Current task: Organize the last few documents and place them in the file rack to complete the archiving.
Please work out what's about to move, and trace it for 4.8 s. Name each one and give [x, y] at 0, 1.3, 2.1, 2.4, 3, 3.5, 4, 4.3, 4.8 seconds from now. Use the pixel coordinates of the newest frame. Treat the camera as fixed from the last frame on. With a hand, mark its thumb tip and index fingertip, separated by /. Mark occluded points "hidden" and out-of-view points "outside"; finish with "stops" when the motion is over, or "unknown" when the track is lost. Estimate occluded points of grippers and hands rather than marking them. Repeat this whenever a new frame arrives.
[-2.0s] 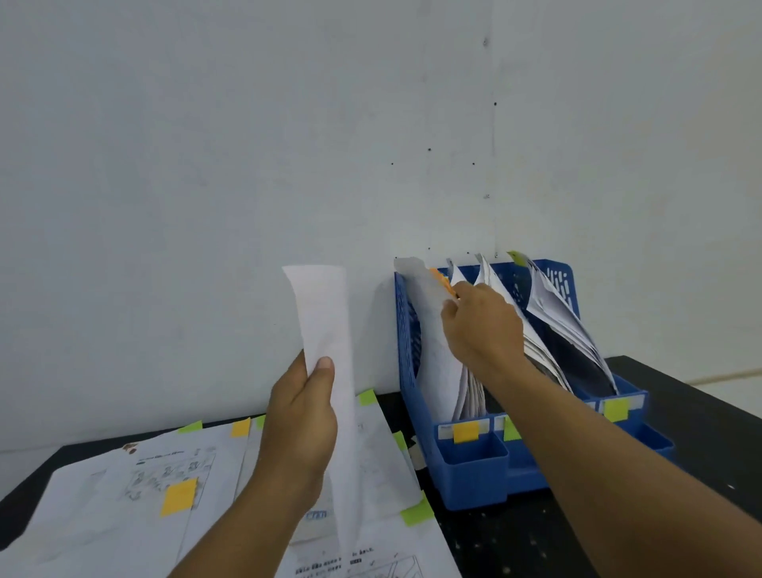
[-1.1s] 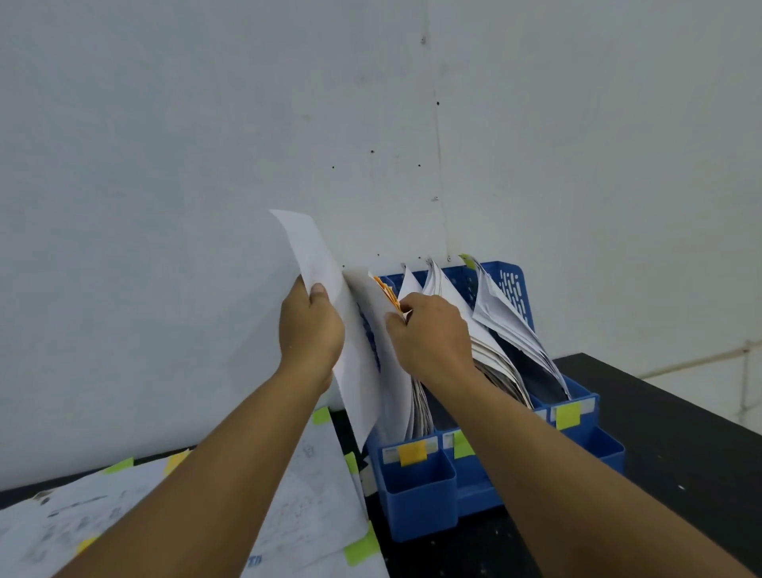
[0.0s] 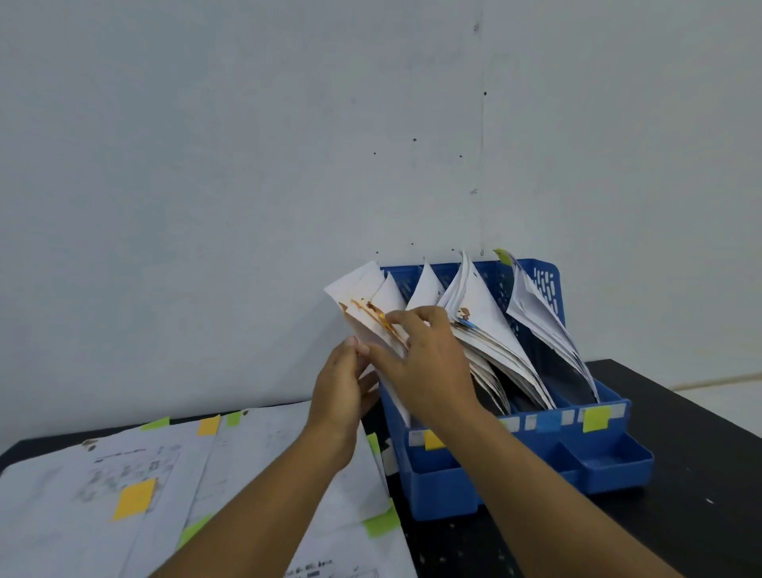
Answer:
handwritten sheet with yellow tab: [89, 528] [89, 528] [265, 498] [267, 419] [284, 385] [314, 318] [377, 299] [380, 287] [370, 300]
left hand: [352, 340]/[369, 332] outside outside/[253, 553] [251, 452]/[254, 399] [254, 390]/[265, 368] [278, 279]/[292, 255] [348, 259]/[355, 236] [368, 281]/[365, 264] [375, 327]/[367, 314]
right hand: [363, 338]/[387, 310] outside/[230, 553] [298, 464]/[281, 472] [267, 449]/[260, 411] [366, 360]/[412, 306] [440, 302]/[444, 290] [430, 305]/[433, 291] [425, 309]/[433, 294] [426, 310]/[434, 292]

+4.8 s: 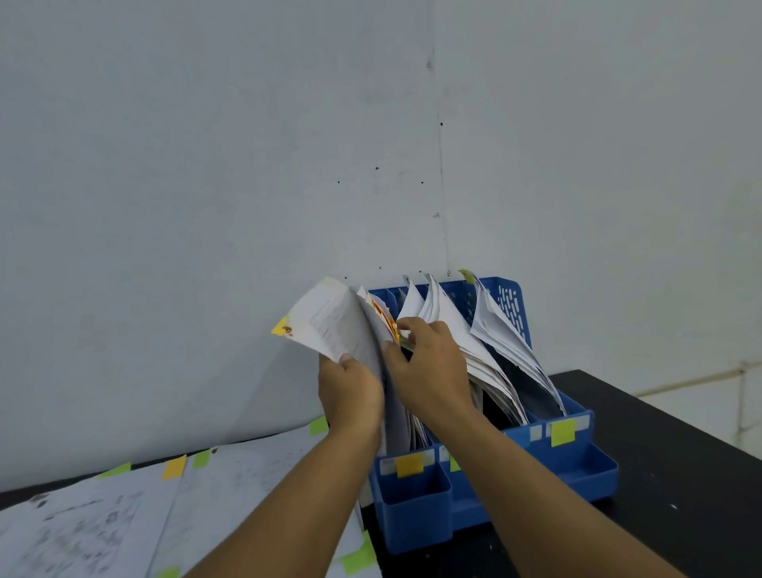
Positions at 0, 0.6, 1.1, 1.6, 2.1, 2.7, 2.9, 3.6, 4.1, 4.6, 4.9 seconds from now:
blue-stamped sheet with green tab: [268, 471] [268, 471] [268, 471] [268, 471] [260, 551] [261, 543] [247, 516] [192, 442] [281, 344] [378, 303] [363, 331]
left hand: [342, 355]/[334, 342] [331, 417]/[308, 393] outside outside outside outside [221, 554]/[214, 526] [190, 424]/[211, 400] [250, 287]/[277, 250] [344, 248]/[369, 212] [339, 295]/[361, 254]
right hand: [390, 336]/[398, 317] [357, 375]/[371, 343] [310, 535]/[311, 510] outside/[313, 531] [308, 554]/[329, 490] [311, 527]/[299, 496] [296, 522]/[263, 495] [425, 384]/[429, 355] [430, 344]/[432, 315] [462, 319]/[458, 294] [464, 330]/[464, 291]

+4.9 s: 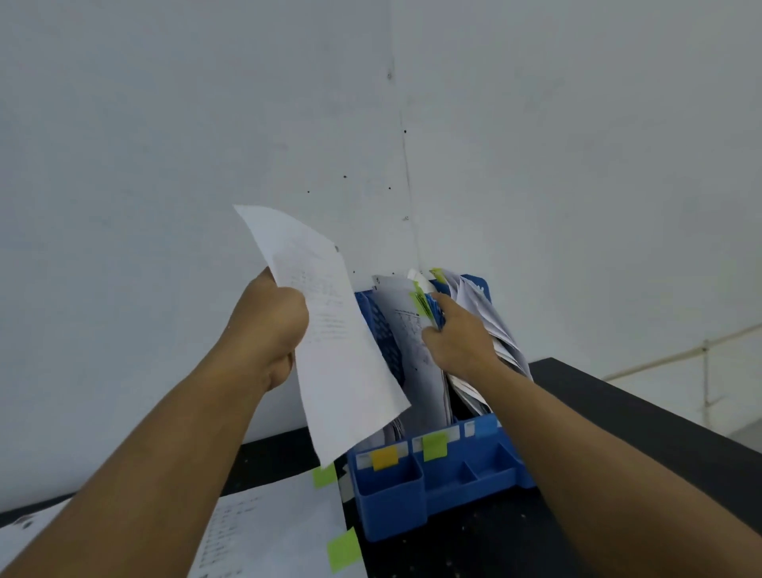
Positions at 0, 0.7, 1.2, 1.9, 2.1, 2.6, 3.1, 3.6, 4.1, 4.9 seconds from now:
blue-stamped sheet with green tab: [331, 334] [383, 309] [390, 319] [362, 333] [362, 333] [362, 333] hidden hidden hidden hidden
diagram sheet with yellow tab: [30, 530] [30, 530] [30, 530] [30, 530] [30, 530] [30, 530] [30, 530] outside outside [78, 491]
left hand: [305, 302]/[324, 263] [394, 325]/[369, 288] [415, 338]/[363, 316] [289, 428]/[281, 402] [223, 517]/[225, 501] outside outside outside [185, 535]/[169, 485] [180, 437]/[187, 397]
right hand: [431, 327]/[430, 291] [425, 320]/[431, 288] [416, 319]/[429, 289] [375, 381]/[398, 330] [300, 439]/[304, 405] outside/[220, 566] outside [228, 529]/[227, 552] [217, 511]/[190, 488] [332, 378]/[352, 325]

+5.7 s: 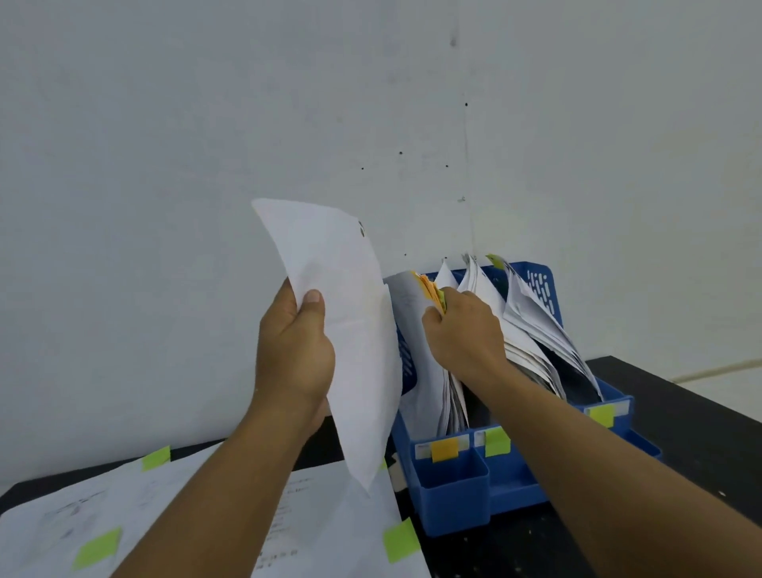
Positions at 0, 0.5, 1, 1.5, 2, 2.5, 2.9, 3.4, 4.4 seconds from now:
diagram sheet with yellow tab: [348, 328] [382, 308] [377, 315] [402, 324] [382, 326] [382, 348] [373, 353] [354, 337] [354, 337]
map sheet with green tab: [357, 560] [357, 560] [357, 560] [357, 560] [357, 560] [357, 560] [357, 560] [357, 560] outside
left hand: [310, 290]/[320, 259] [355, 275]/[369, 252] [357, 304]/[345, 284] [408, 350]/[396, 327] [398, 351]/[398, 329] [414, 391]/[411, 390] [406, 404]/[405, 399] [307, 511]/[298, 478] outside
right hand: [435, 301]/[439, 308] [437, 303]/[438, 319] [425, 307]/[433, 322] [421, 303]/[429, 297] [413, 322]/[421, 302] [441, 387]/[435, 360] [437, 386]/[426, 359] [405, 474]/[402, 444] [419, 576]/[411, 573]

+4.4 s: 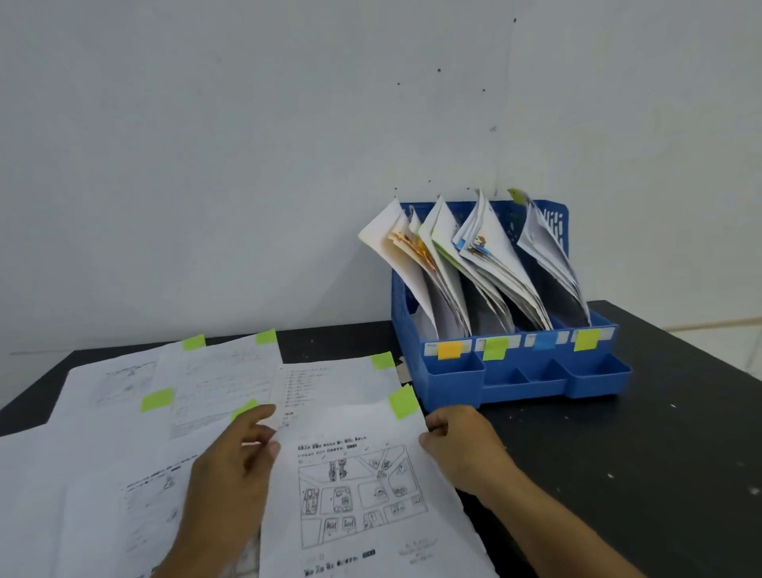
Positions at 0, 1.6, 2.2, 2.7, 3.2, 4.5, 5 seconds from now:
map sheet with green tab: [363, 495] [654, 101] [481, 83] [373, 184] [404, 208] [455, 256] [455, 256]
left hand: [274, 446]/[282, 412] [437, 241]/[439, 254] [407, 227]/[406, 249] unknown
right hand: [421, 431]/[414, 430] [691, 118]/[669, 140] [488, 109]/[487, 119] [415, 224]/[410, 203] [430, 230]/[436, 204] [487, 290]/[484, 300] [524, 293]/[555, 247]

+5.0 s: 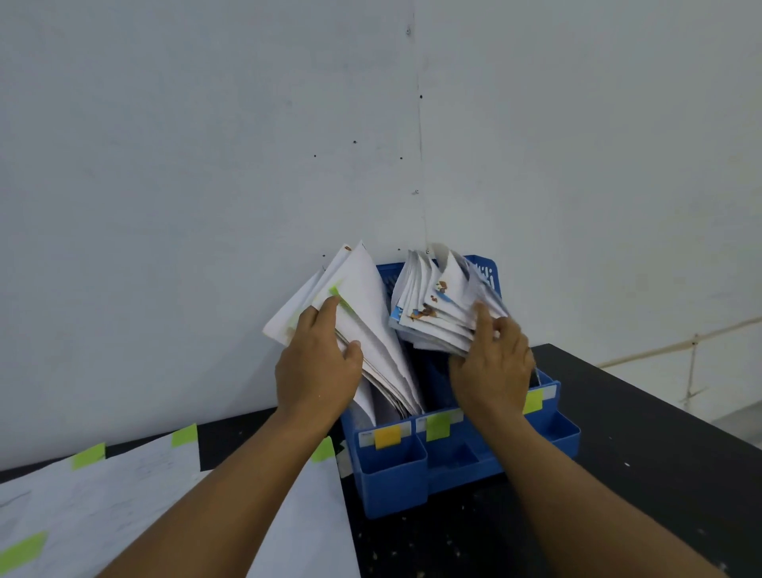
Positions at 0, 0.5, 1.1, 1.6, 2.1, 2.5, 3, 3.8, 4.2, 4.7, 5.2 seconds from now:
list sheet with green tab: [304, 518] [304, 518] [304, 518] [304, 518] [304, 518] [240, 573] [264, 521] [399, 181] [346, 201] [299, 280] [400, 264]
left hand: [351, 335]/[331, 293] [369, 353]/[349, 309] [244, 451]/[232, 409] outside/[192, 538] outside/[202, 540] outside/[204, 538] outside/[205, 555] [310, 360]/[291, 329] [334, 336]/[293, 312] [337, 331]/[290, 317] [344, 324]/[321, 305]
right hand: [461, 360]/[483, 310] [491, 337]/[521, 315] [414, 403]/[439, 360] [298, 557]/[343, 522] [304, 554]/[338, 509] [296, 528]/[323, 464] [316, 475]/[296, 480] [420, 164]/[401, 182] [360, 202]/[362, 229] [346, 332]/[333, 308] [440, 311]/[428, 319]

